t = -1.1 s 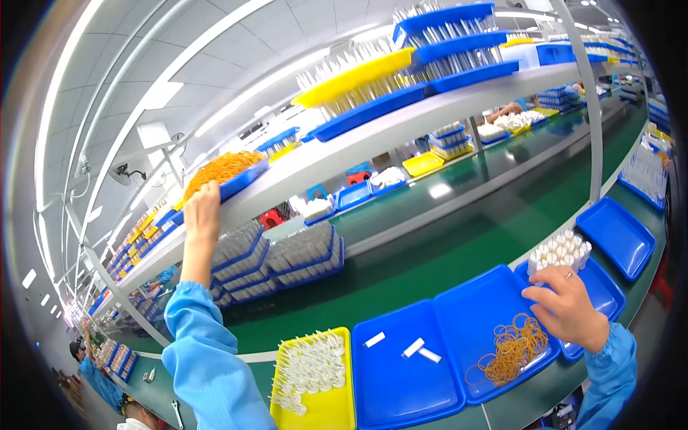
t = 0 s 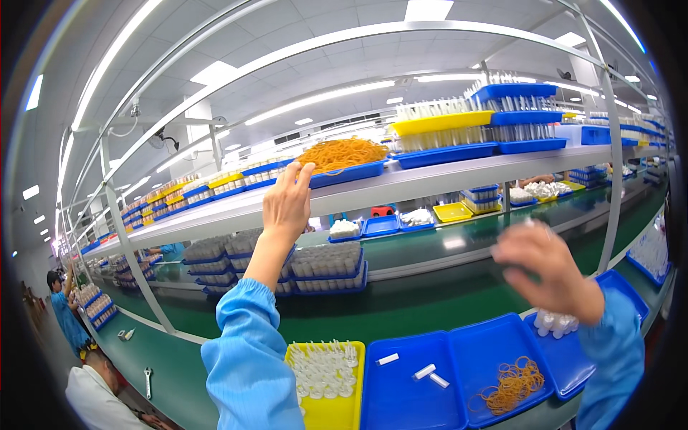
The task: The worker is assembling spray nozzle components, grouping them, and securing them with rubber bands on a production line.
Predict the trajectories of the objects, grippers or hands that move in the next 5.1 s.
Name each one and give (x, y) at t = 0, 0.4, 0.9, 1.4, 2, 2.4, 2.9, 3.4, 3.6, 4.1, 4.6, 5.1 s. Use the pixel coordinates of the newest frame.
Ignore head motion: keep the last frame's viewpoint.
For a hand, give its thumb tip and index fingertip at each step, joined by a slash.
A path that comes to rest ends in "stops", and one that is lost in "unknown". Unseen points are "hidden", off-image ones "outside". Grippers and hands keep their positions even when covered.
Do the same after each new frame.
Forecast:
clump of orange rubber bands: (353, 153) (353, 153) (329, 146) (338, 127) (443, 132) (500, 354) (500, 373) (501, 377) (501, 370) (502, 386) stops
few loose orange rubber bands: hidden hidden hidden hidden hidden (447, 399) (447, 399) (450, 399) (449, 403) (481, 369) hidden hidden
single orange rubber band: hidden hidden hidden hidden hidden hidden hidden hidden hidden (454, 406) (448, 408) (462, 374)
left hand: (304, 188)/(311, 166) (291, 217)/(293, 192) (338, 184)/(334, 166) (332, 180)/(327, 169) (326, 172)/(321, 166) (427, 284)/(433, 266) (444, 418)/(436, 396) (442, 405)/(438, 400) (439, 405)/(435, 402) (478, 373)/(474, 374) (446, 408)/(439, 405) (461, 382)/(455, 383)
right hand: (512, 275)/(501, 254) (343, 143)/(351, 115) (350, 133)/(346, 124) (348, 102)/(350, 94) (440, 88)/(434, 85) (503, 343)/(499, 332) (509, 356)/(502, 349) (515, 366)/(502, 347) (490, 392)/(475, 377) (503, 349)/(496, 338) (508, 365)/(506, 366) (472, 375)/(469, 369)

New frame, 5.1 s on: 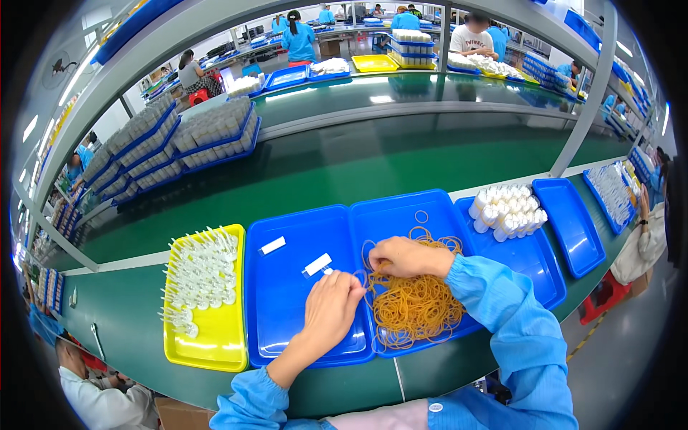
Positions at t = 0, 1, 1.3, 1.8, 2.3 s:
single orange rubber band: hidden hidden (325, 335) (324, 331) (383, 310)
single orange rubber band: (421, 216) (421, 216) (421, 216) (421, 216) (417, 232)
left hand: (362, 290)/(354, 290) (343, 318)/(344, 308) (308, 326)/(304, 323) (323, 328)/(317, 325) (380, 309)/(374, 306)
right hand: (381, 273)/(377, 264) (419, 242)/(417, 239) (413, 273)/(410, 270) (424, 251)/(413, 240) (420, 231)/(417, 230)

